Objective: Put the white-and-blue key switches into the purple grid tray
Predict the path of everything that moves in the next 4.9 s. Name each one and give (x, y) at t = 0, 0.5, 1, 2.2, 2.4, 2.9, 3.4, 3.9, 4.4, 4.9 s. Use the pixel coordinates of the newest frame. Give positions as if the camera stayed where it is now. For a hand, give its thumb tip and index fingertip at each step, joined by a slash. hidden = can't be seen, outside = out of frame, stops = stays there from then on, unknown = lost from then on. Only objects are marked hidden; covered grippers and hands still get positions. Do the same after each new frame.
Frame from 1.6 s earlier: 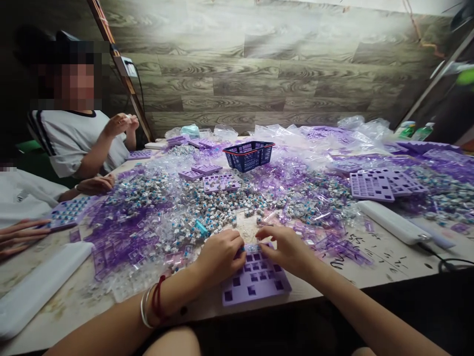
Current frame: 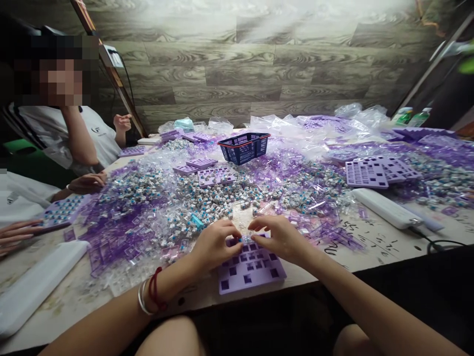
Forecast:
left hand: (242, 242)/(242, 241) (241, 239)/(243, 241) (242, 236)/(241, 236) (239, 241)/(237, 240) (239, 242)/(240, 242) (240, 241)/(240, 245) (240, 242)/(237, 249) (240, 243)/(240, 246) stops
right hand: (256, 235)/(250, 232) (255, 233)/(248, 230) (250, 232)/(245, 226) (245, 242)/(240, 240) (243, 241)/(238, 243) (241, 241)/(243, 247) (243, 242)/(242, 248) (243, 241)/(241, 248) (243, 241)/(241, 248) (247, 239)/(247, 246)

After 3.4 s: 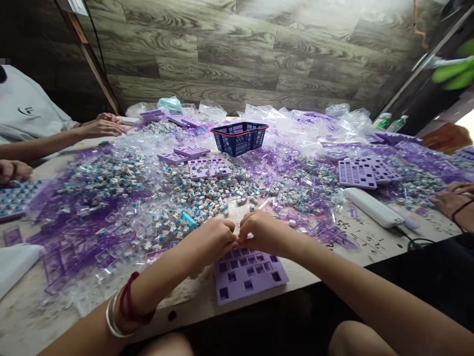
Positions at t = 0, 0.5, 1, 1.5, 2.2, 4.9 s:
left hand: (237, 244)/(233, 252) (237, 246)/(237, 248) (238, 247)/(240, 246) (239, 248)/(239, 250) (237, 243)/(239, 241) (237, 243)/(234, 243)

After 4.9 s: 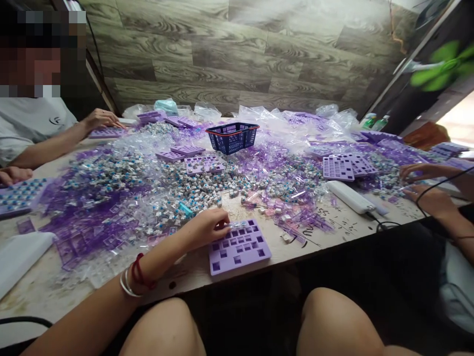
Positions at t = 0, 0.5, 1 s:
left hand: (228, 228)/(226, 229) (228, 229)/(226, 229) (226, 221)/(230, 219)

